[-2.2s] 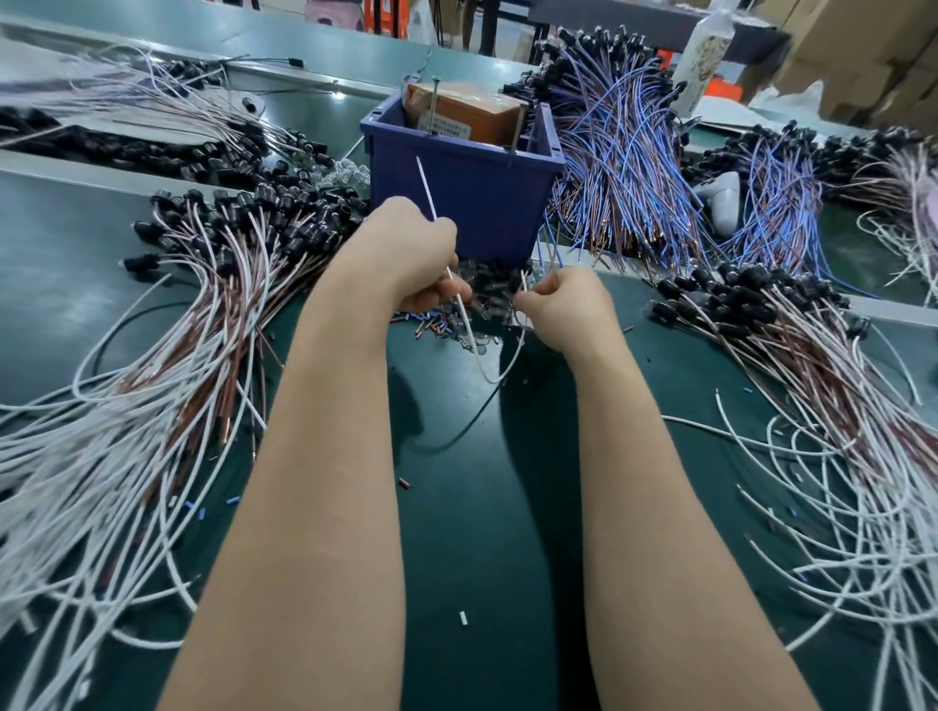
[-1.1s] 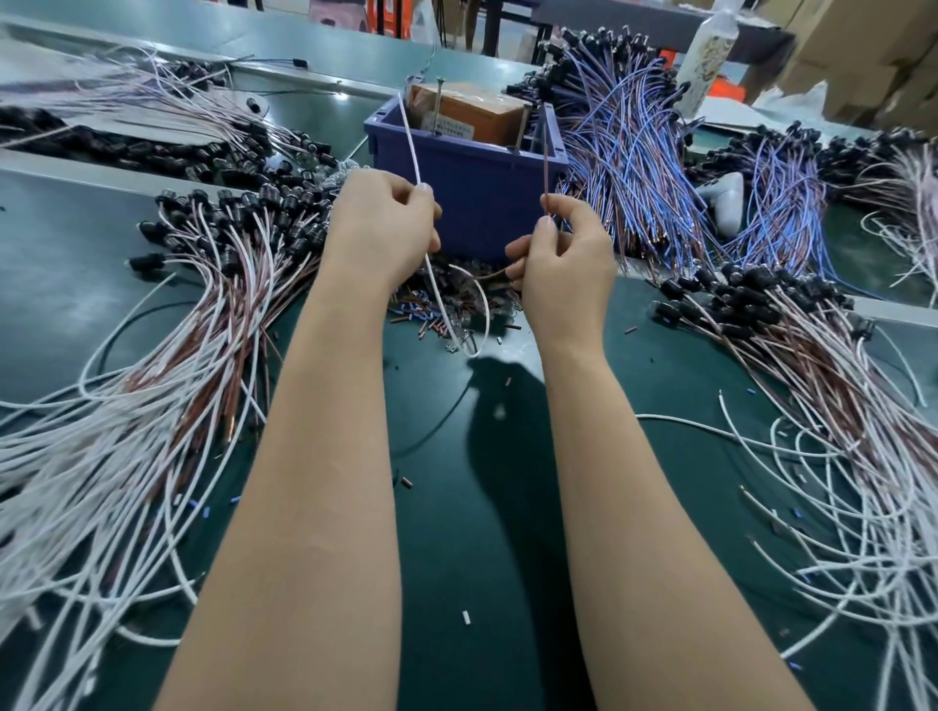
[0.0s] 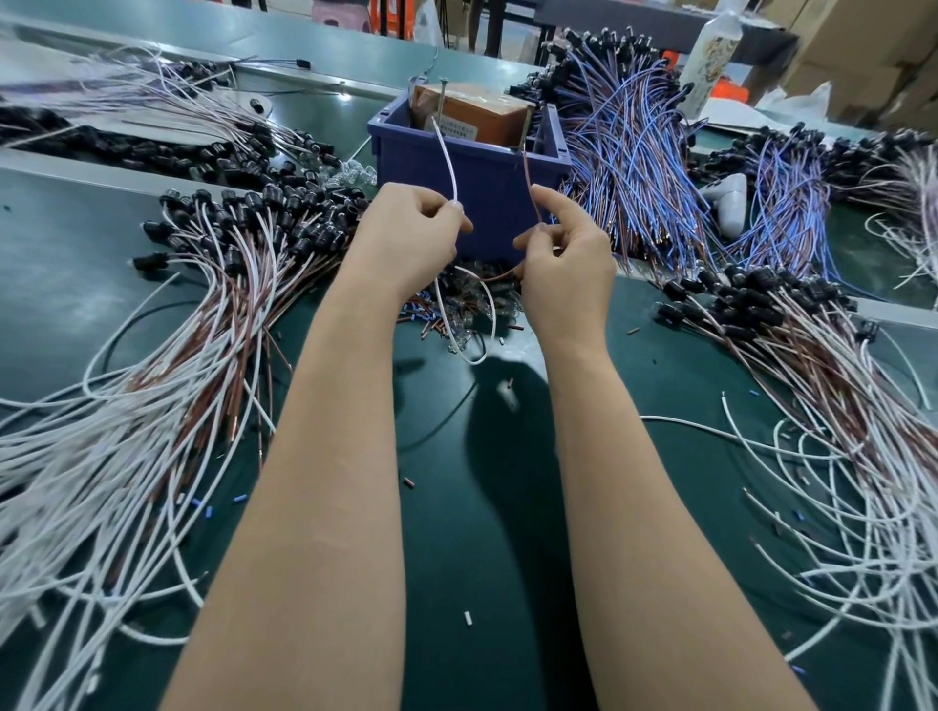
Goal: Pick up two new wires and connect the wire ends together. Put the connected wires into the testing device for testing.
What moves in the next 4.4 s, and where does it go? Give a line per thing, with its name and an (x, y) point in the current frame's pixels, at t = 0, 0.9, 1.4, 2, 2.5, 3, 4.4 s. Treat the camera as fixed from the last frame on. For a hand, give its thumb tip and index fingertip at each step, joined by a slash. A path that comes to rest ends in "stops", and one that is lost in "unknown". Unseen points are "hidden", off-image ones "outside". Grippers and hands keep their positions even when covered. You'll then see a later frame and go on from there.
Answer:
white and brown wire pair with black socket: (491, 308) (474, 351) (502, 232) (833, 206) outside (873, 406) hidden
left hand: (453, 199)/(479, 227) (446, 261)/(471, 289) (459, 260)/(493, 282) (830, 178)/(805, 236) outside (858, 372)/(886, 381) (247, 202)/(247, 180)
right hand: (542, 232)/(527, 184) (464, 312)/(490, 325) (509, 242)/(502, 251) (829, 219)/(832, 212) outside (896, 427)/(883, 415) (314, 321)/(320, 332)

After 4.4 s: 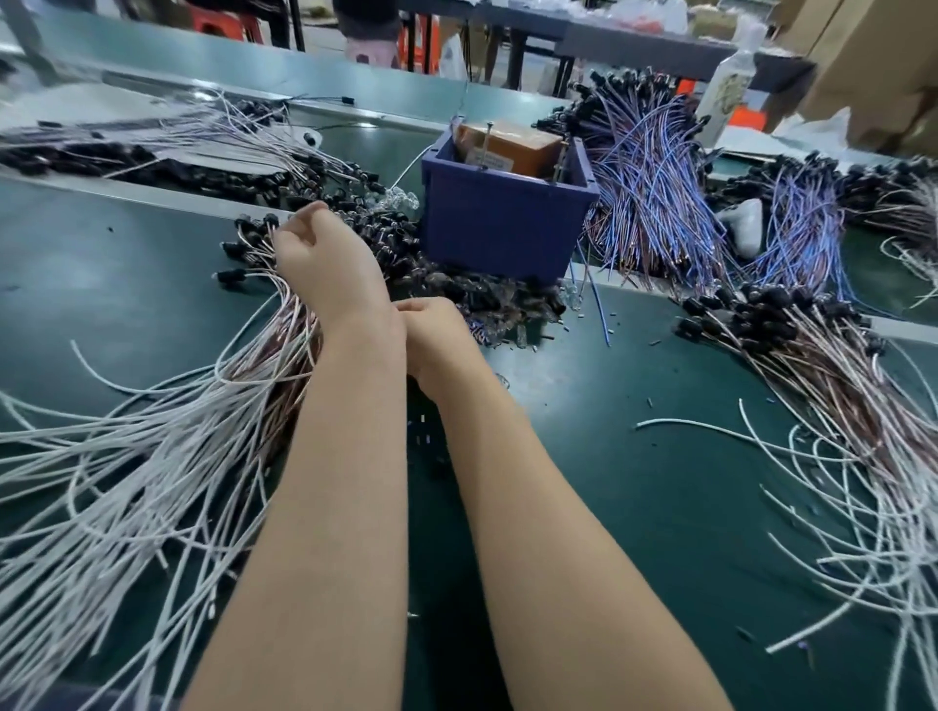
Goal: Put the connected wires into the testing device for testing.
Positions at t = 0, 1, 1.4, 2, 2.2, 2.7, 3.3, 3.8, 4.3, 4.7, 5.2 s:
white and brown wire pair with black socket: (315, 286) (586, 255) (542, 385) (553, 354) (544, 300) (531, 202) (552, 307) (545, 324) (532, 314) (535, 311) (538, 304)
left hand: (327, 227)/(328, 209) (527, 175)/(566, 195) (556, 299)/(572, 319) (552, 304)/(556, 311) (503, 267)/(526, 272) (446, 132)/(456, 114) (455, 207)/(466, 198) (463, 236)/(475, 221) (473, 226)/(482, 204) (483, 222)/(488, 203) (485, 222)/(487, 204)
right hand: (373, 329)/(380, 338) (619, 288)/(617, 306) (555, 241)/(547, 283) (610, 252)/(605, 238) (652, 213)/(634, 210) (667, 220)/(652, 199) (634, 265)/(619, 243) (624, 240)/(609, 230) (596, 234)/(588, 219) (600, 231)/(585, 204) (592, 245)/(581, 209)

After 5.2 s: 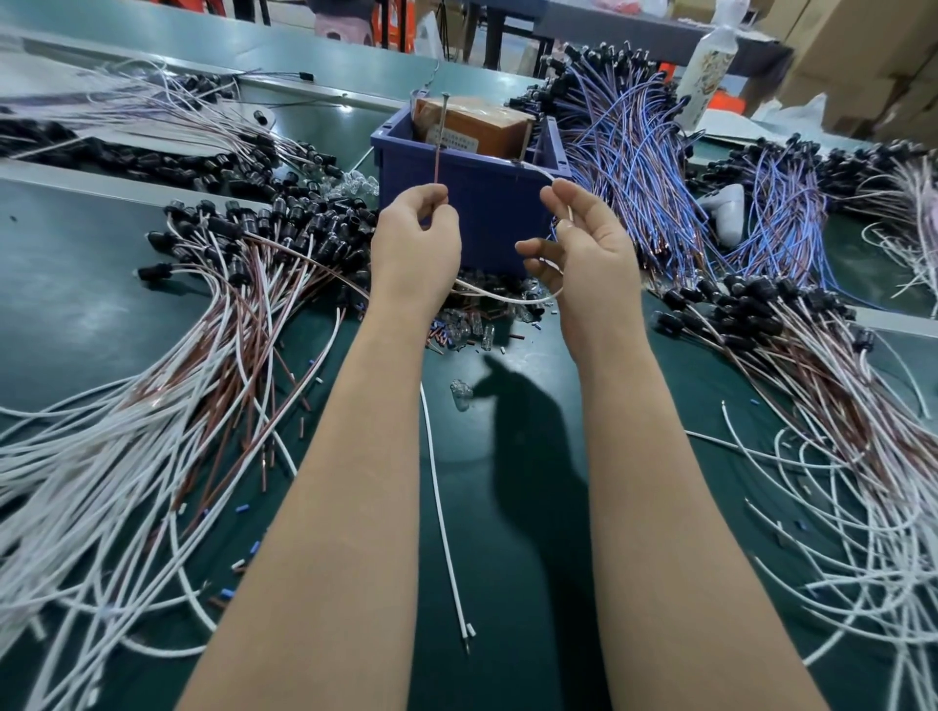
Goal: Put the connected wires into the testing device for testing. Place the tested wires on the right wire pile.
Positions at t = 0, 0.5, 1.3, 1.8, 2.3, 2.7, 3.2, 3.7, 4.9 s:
white and brown wire pair with black socket: (506, 298) (511, 297) (535, 401) (512, 317) (620, 248) outside (918, 437) hidden hidden
white and brown wire pair with black socket: (424, 390) (424, 390) (424, 390) (424, 390) (424, 390) (424, 390) (424, 390) (424, 390) (447, 355)
left hand: (443, 206)/(447, 187) (443, 202)/(447, 184) (444, 225)/(467, 237) (480, 179)/(495, 209) (607, 179)/(642, 192) (902, 224)/outside (904, 407)/(933, 414) (769, 307)/(793, 306) (366, 181)/(362, 168)
right hand: (564, 232)/(551, 191) (560, 232)/(551, 183) (488, 293)/(489, 307) (533, 242)/(538, 232) (614, 247)/(595, 304) outside (910, 446)/(907, 447) (817, 322)/(796, 308) (435, 239)/(426, 241)

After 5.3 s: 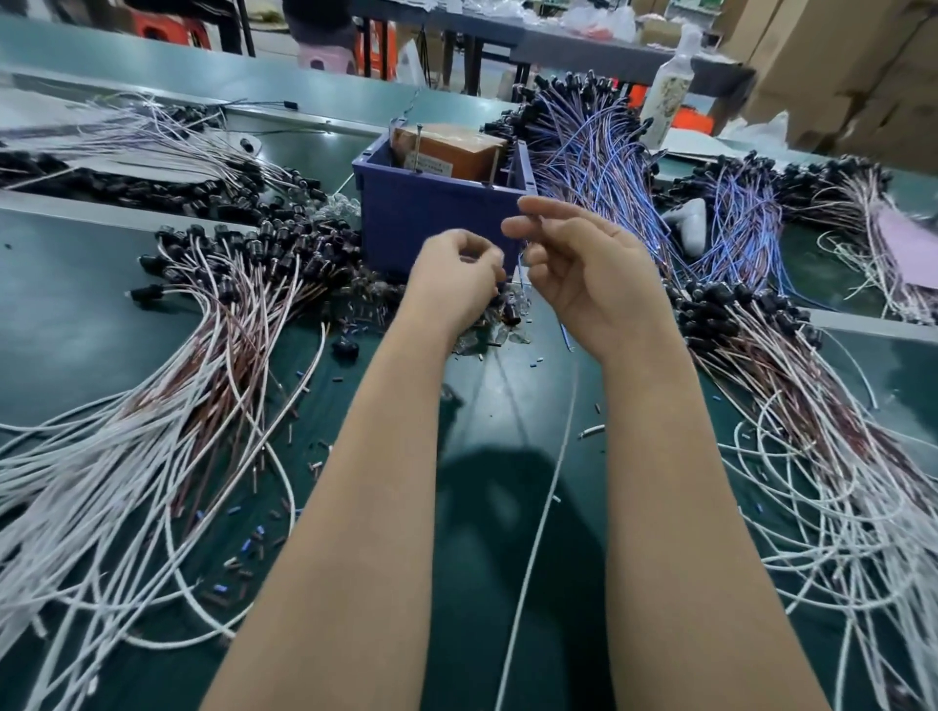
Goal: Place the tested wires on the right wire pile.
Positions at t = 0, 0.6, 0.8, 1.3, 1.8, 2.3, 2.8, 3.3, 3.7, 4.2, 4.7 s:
white and brown wire pair with black socket: (572, 367) (581, 394) (582, 426) (590, 299) (491, 318) (518, 311) (509, 382) (518, 391) (516, 397) (514, 399) (506, 382)
left hand: (494, 248)/(506, 252) (564, 398)/(601, 385) (571, 402)/(594, 403) (536, 285)/(527, 300) (418, 281)/(437, 285) (510, 299)/(521, 326) (422, 244)/(452, 251) (432, 258)/(468, 275) (438, 255)/(470, 274) (438, 255)/(469, 277) (422, 251)/(456, 271)
right hand: (537, 230)/(520, 209) (612, 219)/(599, 238) (613, 225)/(602, 241) (625, 242)/(611, 246) (581, 264)/(568, 263) (510, 257)/(495, 282) (487, 263)/(475, 307) (528, 320)/(528, 328) (524, 347)/(537, 352) (515, 341)/(522, 348) (499, 299)/(493, 316)

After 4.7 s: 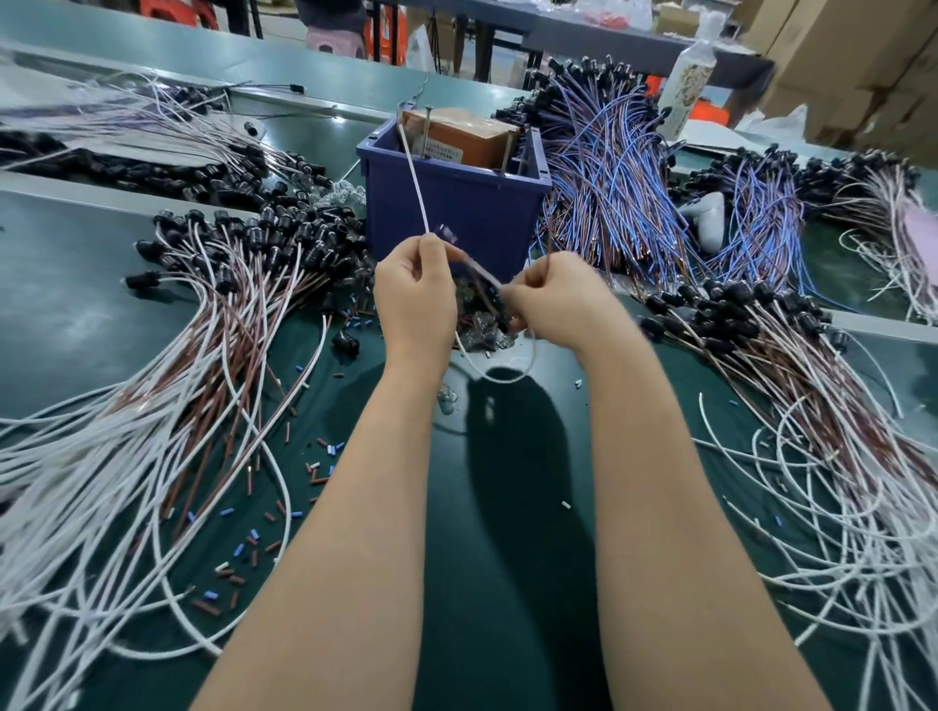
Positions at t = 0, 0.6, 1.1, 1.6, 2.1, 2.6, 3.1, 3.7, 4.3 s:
white and brown wire pair with black socket: (513, 380) (504, 341) (513, 348) (520, 357) (531, 366) stops
left hand: (429, 241)/(464, 263) (410, 248)/(444, 257) (429, 253)/(445, 244) (448, 257)/(465, 247) (472, 255)/(479, 242) (473, 255)/(458, 218) (447, 241)/(433, 203) (459, 242)/(450, 205) (480, 245)/(473, 208)
right hand: (508, 293)/(502, 311) (484, 265)/(485, 272) (522, 246)/(547, 211) (528, 242)/(531, 204) (535, 247)/(532, 224) (530, 249)/(532, 220) (532, 252)/(530, 219) (539, 255)/(527, 224) (527, 256)/(511, 222)

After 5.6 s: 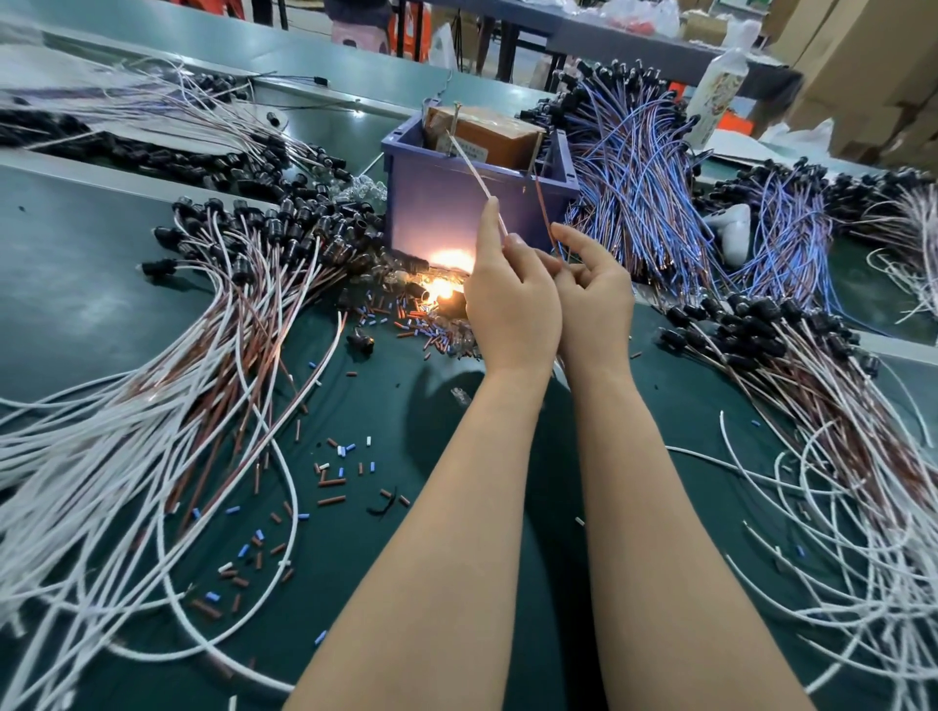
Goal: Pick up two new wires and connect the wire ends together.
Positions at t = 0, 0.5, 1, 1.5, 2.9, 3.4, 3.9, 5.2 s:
white and brown wire pair with black socket: (558, 369) (559, 368) (564, 386) (529, 368) (932, 458) hidden hidden hidden
left hand: (506, 238)/(489, 201) (517, 231)/(502, 196) (529, 257)/(542, 248) (508, 317)/(506, 323) (930, 397)/(902, 402) (825, 366)/(867, 370) (376, 222)/(388, 186) (600, 250)/(637, 252)
right hand: (550, 273)/(545, 233) (547, 272)/(543, 233) (554, 284)/(546, 301) (519, 334)/(520, 346) outside (908, 413)/(891, 403) (402, 341)/(392, 353) (657, 302)/(652, 316)

